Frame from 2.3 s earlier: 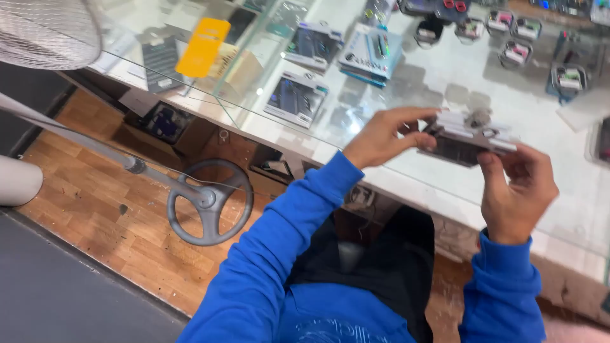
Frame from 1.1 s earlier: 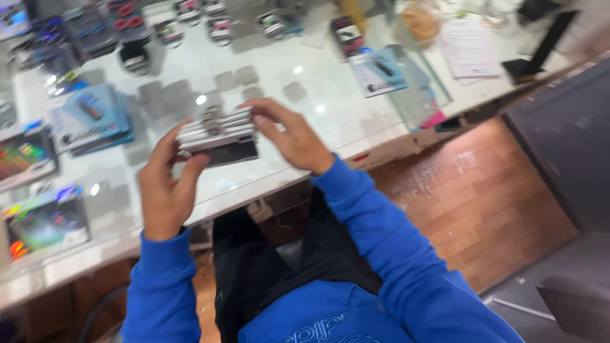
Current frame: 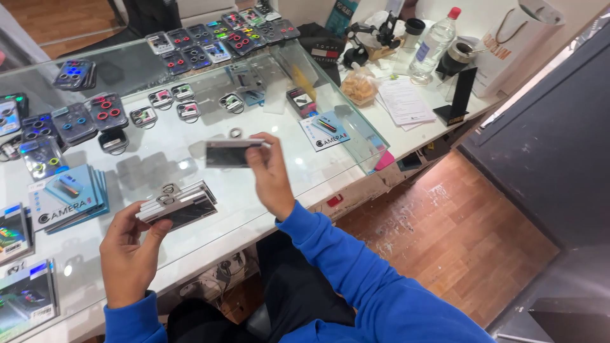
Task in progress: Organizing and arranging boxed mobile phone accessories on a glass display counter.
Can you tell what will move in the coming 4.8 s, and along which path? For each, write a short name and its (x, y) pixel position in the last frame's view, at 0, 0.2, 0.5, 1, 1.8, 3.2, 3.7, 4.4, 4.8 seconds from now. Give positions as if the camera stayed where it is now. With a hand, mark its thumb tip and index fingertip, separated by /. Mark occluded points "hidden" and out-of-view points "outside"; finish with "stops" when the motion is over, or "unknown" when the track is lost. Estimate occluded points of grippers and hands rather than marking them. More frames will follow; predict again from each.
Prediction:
black and white lens protector box: (234, 153) (217, 155) (181, 191) hidden hidden hidden hidden hidden hidden
black and white lens protector box: hidden hidden hidden hidden (210, 162) (245, 146) hidden hidden hidden
right hand: (251, 150)/(251, 140) (236, 158)/(234, 146) (213, 182)/(194, 179) (206, 210)/(212, 185) (232, 162)/(231, 147) (266, 149)/(267, 138) (211, 180)/(209, 173) (200, 202)/(212, 183) (204, 189)/(213, 180)

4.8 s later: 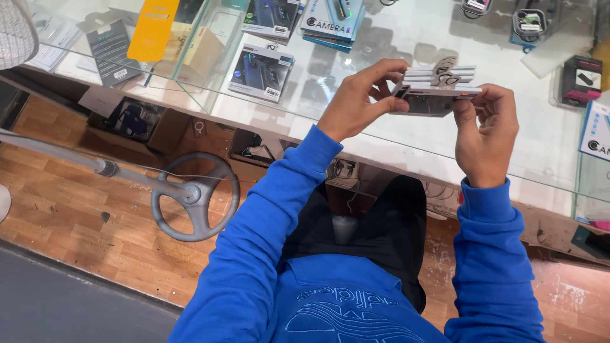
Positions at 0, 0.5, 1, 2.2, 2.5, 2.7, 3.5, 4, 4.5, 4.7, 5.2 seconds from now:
stack of lens protector boxes: (435, 91) (429, 89) (434, 93) (438, 89) (439, 87) (443, 83) (426, 67) (429, 63) (428, 60) (431, 57) (439, 62)
black and white lens protector box: (434, 100) (526, 69) hidden hidden hidden hidden hidden hidden hidden hidden hidden
left hand: (406, 107)/(406, 67) (404, 94)/(403, 64) (409, 98)/(402, 69) (428, 58)/(424, 61) (422, 61)/(421, 66) (426, 53)/(423, 62) (430, 50)/(415, 40) (411, 98)/(440, 14) (407, 92)/(437, 16) (428, 89)/outside outside
right hand: (460, 97)/(473, 95) (549, 90)/(564, 87) (482, 92)/(472, 86) (437, 107)/(469, 71) (435, 106)/(459, 67) (436, 100)/(458, 62) (436, 58)/(442, 44) (427, 102)/(440, 28) (425, 104)/(439, 26) (511, 32)/outside (525, 8)/outside

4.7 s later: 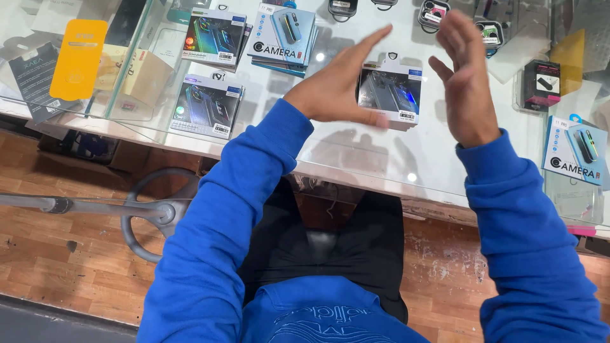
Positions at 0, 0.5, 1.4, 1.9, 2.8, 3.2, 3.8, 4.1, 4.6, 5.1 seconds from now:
stack of lens protector boxes: (391, 93) (399, 97) (394, 96) (393, 95) (392, 95) (393, 95) (394, 93) (397, 93) (403, 50) (411, 33)
left hand: (389, 129)/(387, 26) (384, 29)/(390, 22) (382, 139)/(406, 39) (374, 134)/(397, 33) (371, 127)/(397, 38) (374, 136)/(396, 34) (387, 111)/(392, 40) (384, 116)/(404, 39) (388, 74)/(401, 21) outside/(401, 13)
right hand: (469, 82)/(453, 17) (483, 51)/(444, 15) (393, 136)/(402, 53) (395, 136)/(408, 47) (395, 135)/(408, 44) (417, 119)/(418, 39) (399, 109)/(419, 40) (396, 118)/(415, 41) (395, 78)/(423, 30) (398, 65)/(426, 7)

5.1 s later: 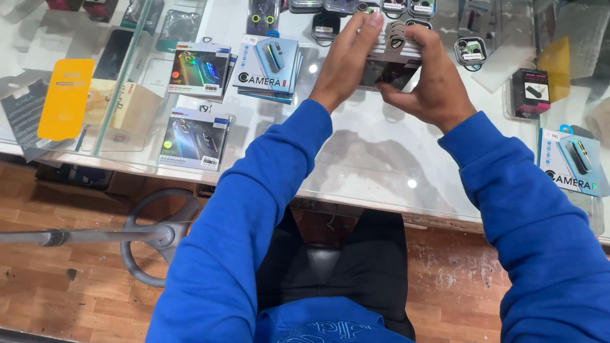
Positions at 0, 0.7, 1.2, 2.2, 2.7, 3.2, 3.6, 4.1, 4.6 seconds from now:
stack of lens protector boxes: (393, 57) (395, 58) (401, 59) (400, 58) (412, 48) (407, 68) (394, 68) (404, 69) (402, 64)
left hand: (377, 15)/(380, 39) (379, 26)/(384, 41) (386, 26)/(386, 40) (381, 20)/(384, 20) outside (399, 41)/(405, 38) (399, 133)/(316, 30) (393, 33)/(392, 51) (395, 73)/outside
right hand: (383, 85)/(405, 31) (391, 74)/(410, 34) (390, 81)/(414, 40) (395, 86)/(419, 41) (406, 70)/(440, 30) (395, 92)/(415, 44) (392, 90)/(415, 45) (397, 94)/(419, 45) (398, 87)/(421, 41)

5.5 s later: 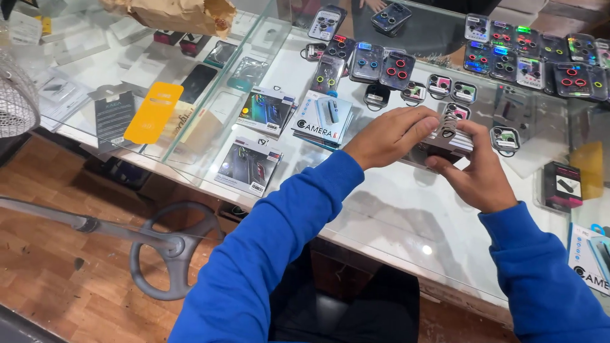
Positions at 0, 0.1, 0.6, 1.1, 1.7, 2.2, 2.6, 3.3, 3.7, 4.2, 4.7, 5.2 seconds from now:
left hand: (432, 123)/(437, 125) (426, 119)/(433, 123) (421, 112)/(427, 121) (421, 114)/(424, 123) (420, 117)/(425, 124) (420, 118)/(425, 125) (422, 117)/(424, 126) (424, 113)/(428, 116) (421, 119)/(427, 123) (433, 152)/(428, 121) (425, 149)/(423, 113) (414, 144)/(421, 118)
right hand: (431, 165)/(455, 127) (431, 164)/(455, 127) (432, 165)/(455, 129) (431, 164)/(456, 127) (430, 165)/(453, 128) (430, 164)/(454, 127) (430, 164)/(455, 127) (433, 161)/(459, 128) (429, 163)/(454, 128) (430, 160)/(456, 128) (437, 154)/(460, 123) (460, 148)/(475, 116)

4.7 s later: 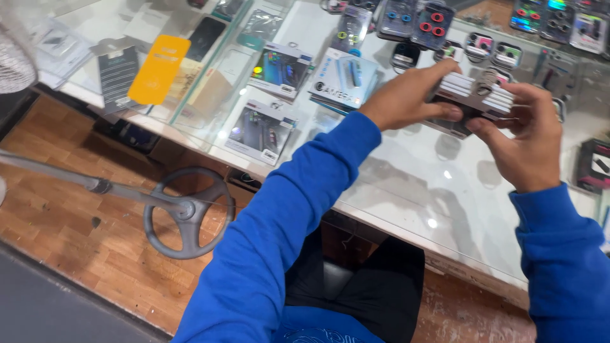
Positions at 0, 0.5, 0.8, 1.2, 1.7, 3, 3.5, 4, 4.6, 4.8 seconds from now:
black and white lens protector box: hidden (479, 113) outside hidden hidden hidden hidden hidden hidden hidden
left hand: (452, 116)/(454, 74) (440, 109)/(451, 80) (438, 105)/(451, 80) (447, 114)/(474, 66) (445, 111)/(454, 75) (443, 112)/(452, 80) (449, 114)/(460, 75) (448, 110)/(455, 72) (438, 118)/(450, 78) (440, 110)/(448, 76)
right hand: (464, 121)/(497, 86) (492, 115)/(516, 78) outside (525, 115)/(511, 84) (476, 121)/(523, 92) (536, 95)/(546, 79) (520, 117)/(510, 80) (478, 120)/(526, 95) (487, 117)/(522, 98) (509, 113)/(526, 93)

